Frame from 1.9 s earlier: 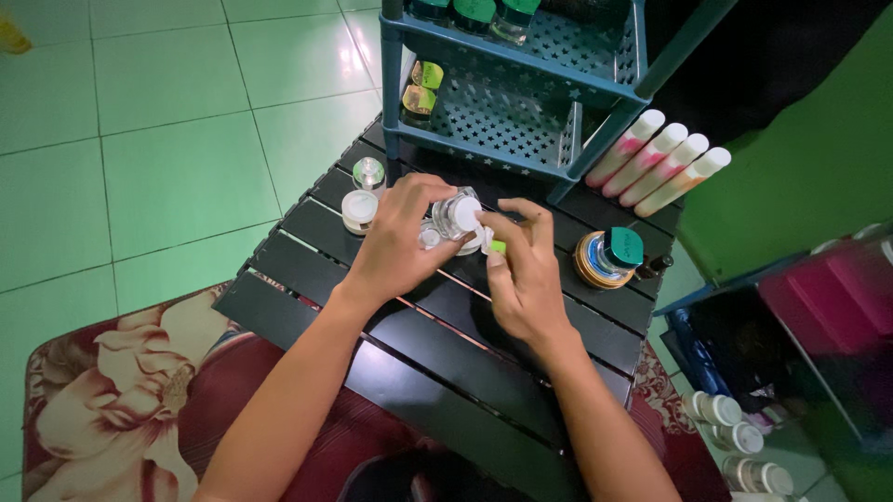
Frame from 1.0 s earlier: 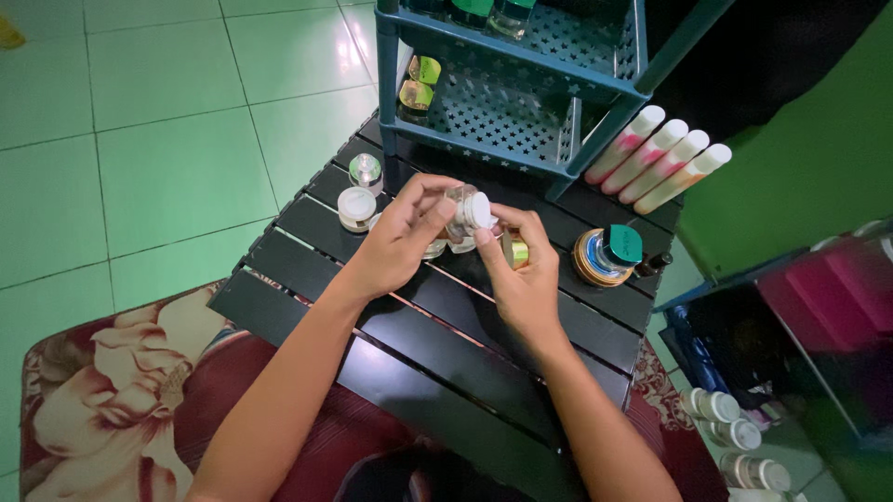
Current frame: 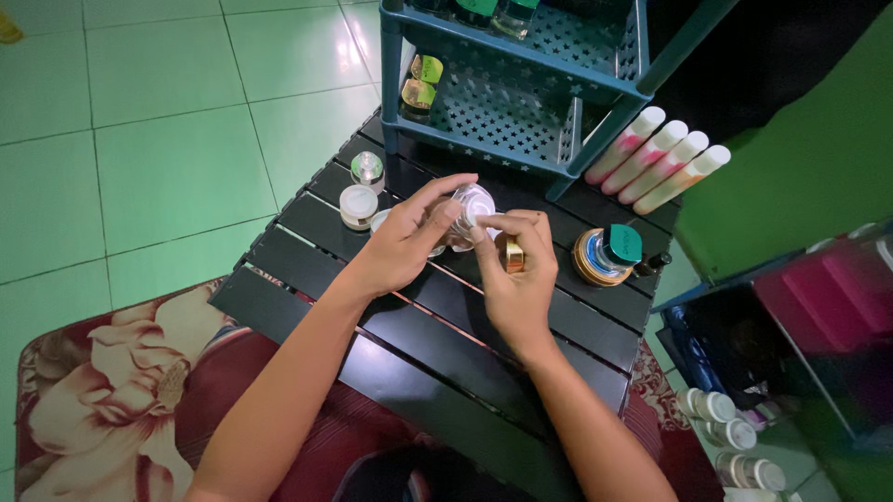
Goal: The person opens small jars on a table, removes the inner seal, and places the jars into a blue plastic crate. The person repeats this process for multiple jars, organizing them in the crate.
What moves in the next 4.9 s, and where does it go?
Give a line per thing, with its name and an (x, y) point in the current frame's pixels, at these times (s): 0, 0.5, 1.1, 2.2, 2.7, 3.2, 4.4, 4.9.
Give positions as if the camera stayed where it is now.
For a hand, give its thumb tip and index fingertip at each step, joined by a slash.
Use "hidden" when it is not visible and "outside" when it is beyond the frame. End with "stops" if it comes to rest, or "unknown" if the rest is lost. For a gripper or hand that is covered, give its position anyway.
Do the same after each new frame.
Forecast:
gold jar lid: (513, 252) (514, 249) (511, 252) (540, 238) (537, 239) (537, 239) stops
white round inner seal: (479, 211) (482, 225) (482, 225) (537, 208) (534, 209) (534, 210) (531, 211) (525, 213)
left hand: (455, 208)/(474, 179) (465, 224)/(482, 193) (462, 219)/(479, 188) (439, 196)/(474, 187) (436, 194)/(473, 185) stops
right hand: (474, 233)/(482, 221) (483, 241)/(491, 234) (487, 243)/(500, 232) (551, 213)/(539, 212) (547, 215)/(534, 214) (546, 216)/(533, 214) (543, 216)/(531, 217) (538, 216)/(526, 216)

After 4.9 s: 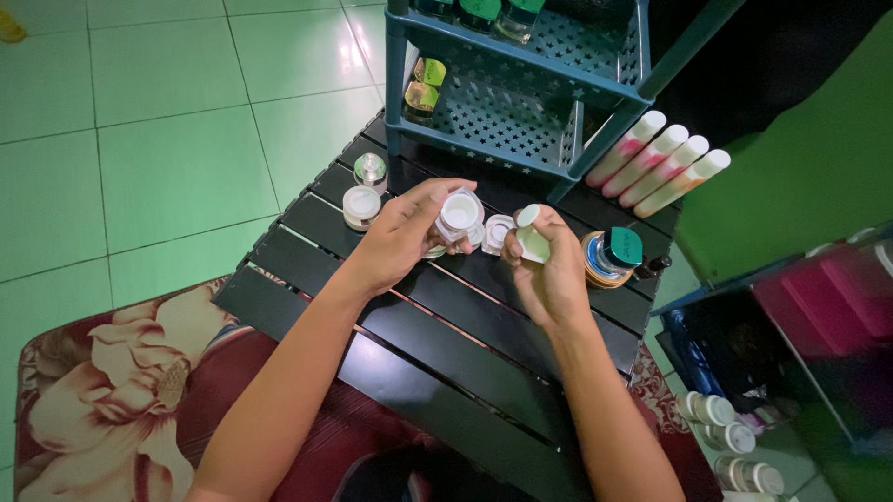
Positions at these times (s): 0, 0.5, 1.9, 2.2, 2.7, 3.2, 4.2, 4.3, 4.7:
gold jar lid: (533, 244) (516, 249) (524, 246) (524, 245) (513, 245) (514, 231) (491, 219) stops
white round inner seal: (527, 215) (477, 225) (475, 225) (469, 224) (453, 215) (455, 209) hidden hidden hidden
left hand: (438, 191)/(473, 188) (461, 212)/(476, 194) (466, 222)/(483, 195) (469, 219)/(484, 196) (470, 218)/(478, 188) (457, 204)/(470, 180) (466, 221)/(476, 173) (462, 217)/(475, 176) (469, 225)/(476, 183)
right hand: (540, 218)/(529, 218) (488, 239)/(496, 237) (490, 227)/(500, 229) (488, 230)/(502, 231) (529, 227)/(506, 219) (547, 205)/(510, 206) (476, 238)/(494, 193) (476, 241)/(498, 191) (475, 249)/(503, 192)

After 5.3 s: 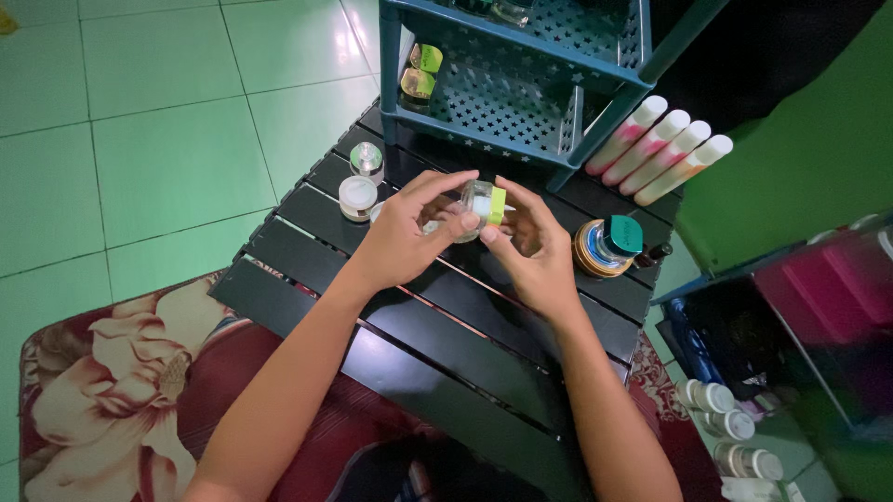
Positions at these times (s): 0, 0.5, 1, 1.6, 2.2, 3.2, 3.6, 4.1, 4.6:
clear square cream jar: (477, 202) (464, 219) (475, 210) (463, 217) (468, 219) (452, 216) (448, 217) (455, 209) (482, 184)
gold jar lid: (497, 205) (482, 223) (494, 214) (484, 218) (487, 220) (455, 205) (455, 215) (460, 204) (484, 173)
left hand: (473, 223)/(476, 177) (458, 204)/(465, 212) (470, 238)/(478, 183) (459, 203)/(483, 184) (466, 220)/(479, 195) (459, 220)/(441, 160) (468, 213)/(456, 192) (448, 183)/(433, 201) (409, 147)/(407, 145)
right hand: (482, 233)/(497, 181) (471, 252)/(487, 200) (481, 241)/(492, 193) (469, 250)/(491, 185) (468, 245)/(496, 182) (471, 227)/(501, 170) (446, 245)/(468, 184) (443, 235)/(472, 175) (471, 204)/(497, 148)

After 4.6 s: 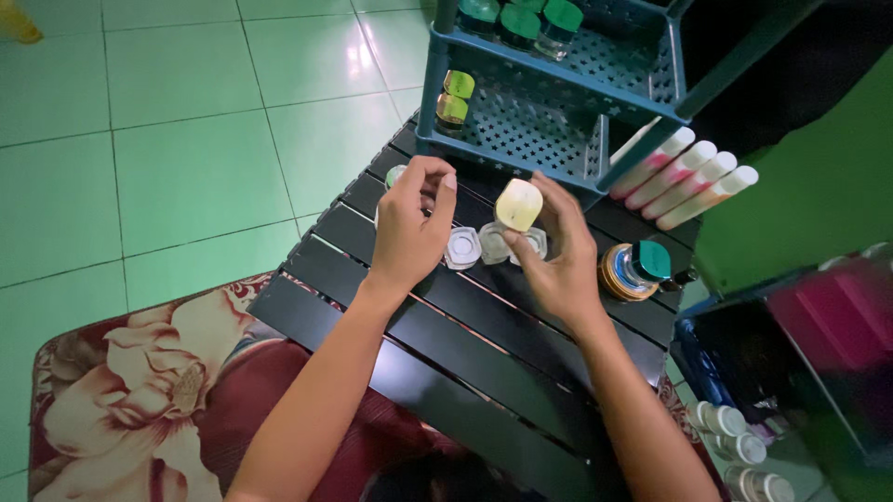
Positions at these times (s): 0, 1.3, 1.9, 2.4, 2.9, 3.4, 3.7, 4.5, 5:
clear square cream jar: (516, 213) (478, 102) stops
gold jar lid: (519, 204) (482, 93) stops
clear square cream jar: (529, 245) (529, 245) (529, 245) (529, 245) (520, 244) (521, 244) (554, 224) (495, 250) (497, 253)
teal jar lid: hidden hidden hidden hidden hidden hidden (546, 227) (523, 249) (524, 255)
left hand: (451, 178)/(448, 175) (441, 170)/(431, 151) (442, 185)/(436, 169) (448, 194)/(461, 199) (441, 193)/(458, 201) (458, 211)/(468, 216) (473, 221)/(470, 208) (515, 279)/(520, 226) (516, 281)/(522, 226)
right hand: (507, 233)/(535, 181) (486, 117)/(492, 83) (499, 150)/(510, 108) (524, 261)/(532, 218) (507, 274)/(533, 214) (513, 268)/(531, 219) (558, 233)/(563, 203) (521, 245)/(524, 211) (555, 230)/(515, 221)

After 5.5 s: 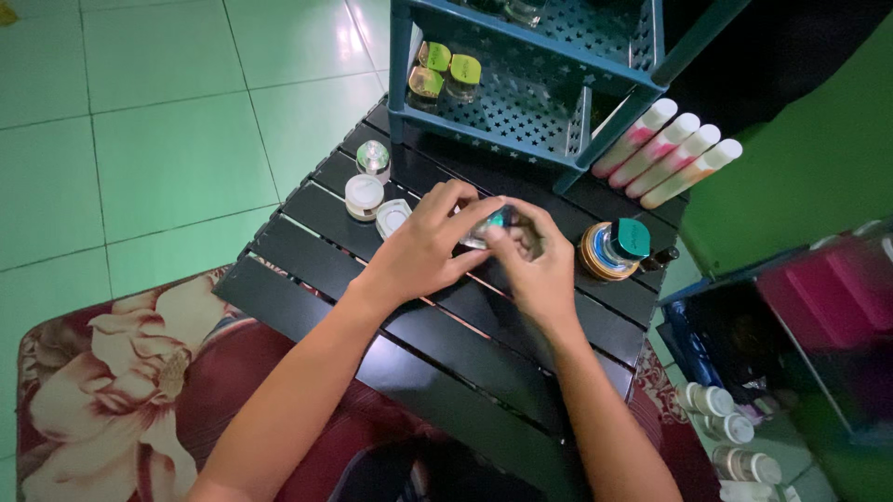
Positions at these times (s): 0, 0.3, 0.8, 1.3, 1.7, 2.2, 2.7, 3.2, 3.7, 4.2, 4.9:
clear square cream jar: (477, 226) (482, 222) (481, 219) (453, 201) (457, 201) (465, 202) (467, 207) (464, 210) (463, 214) (486, 218) (472, 216)
teal jar lid: (500, 219) (514, 222) (506, 215) (538, 222) (528, 226) (525, 226) (529, 233) (521, 241) (514, 249) (529, 242) (521, 252)
white round inner seal: hidden hidden hidden (465, 193) (471, 194) (478, 198) (476, 208) (478, 211) (477, 215) (503, 222) (488, 214)
left hand: (486, 256)/(500, 201) (496, 244)/(502, 189) (490, 226)/(493, 196) (430, 175)/(463, 176) (444, 185)/(470, 171) (455, 194)/(473, 172) (488, 245)/(477, 171) (490, 245)/(474, 176) (490, 245)/(466, 184) (485, 260)/(489, 187) (482, 240)/(462, 199)
right hand: (494, 231)/(501, 203) (523, 218)/(509, 218) (503, 233)/(514, 196) (562, 231)/(539, 188) (558, 217)/(511, 201) (560, 217)/(514, 206) (558, 228)/(525, 206) (517, 241)/(506, 213) (496, 237)/(505, 206) (490, 250)/(511, 198) (487, 238)/(497, 214)

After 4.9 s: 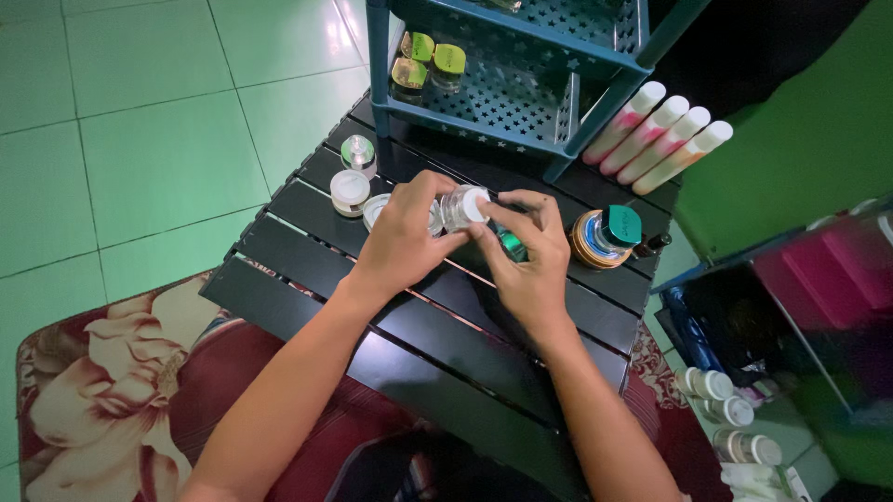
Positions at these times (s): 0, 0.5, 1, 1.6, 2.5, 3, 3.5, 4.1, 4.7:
clear square cream jar: (463, 208) (464, 207) (469, 218) (470, 214) (470, 214) (468, 218) (471, 214) (472, 214) (474, 228)
teal jar lid: (511, 243) (508, 242) (507, 241) (525, 237) stops
white round inner seal: (476, 205) (476, 204) (480, 220) (500, 216) (532, 201) stops
left hand: (471, 232)/(449, 191) (469, 230)/(454, 187) (471, 244)/(466, 201) (471, 239)/(473, 186) (486, 245)/(466, 188) (481, 247)/(464, 196) (476, 241)/(471, 185) (484, 247)/(470, 187) (485, 260)/(463, 205)
right hand: (476, 230)/(485, 205) (473, 226)/(481, 210) (481, 233)/(488, 221) (500, 230)/(506, 220) (546, 202)/(534, 201) (545, 202)/(530, 202) (543, 204)/(529, 202) (541, 201)/(525, 203) (539, 200)/(520, 202)

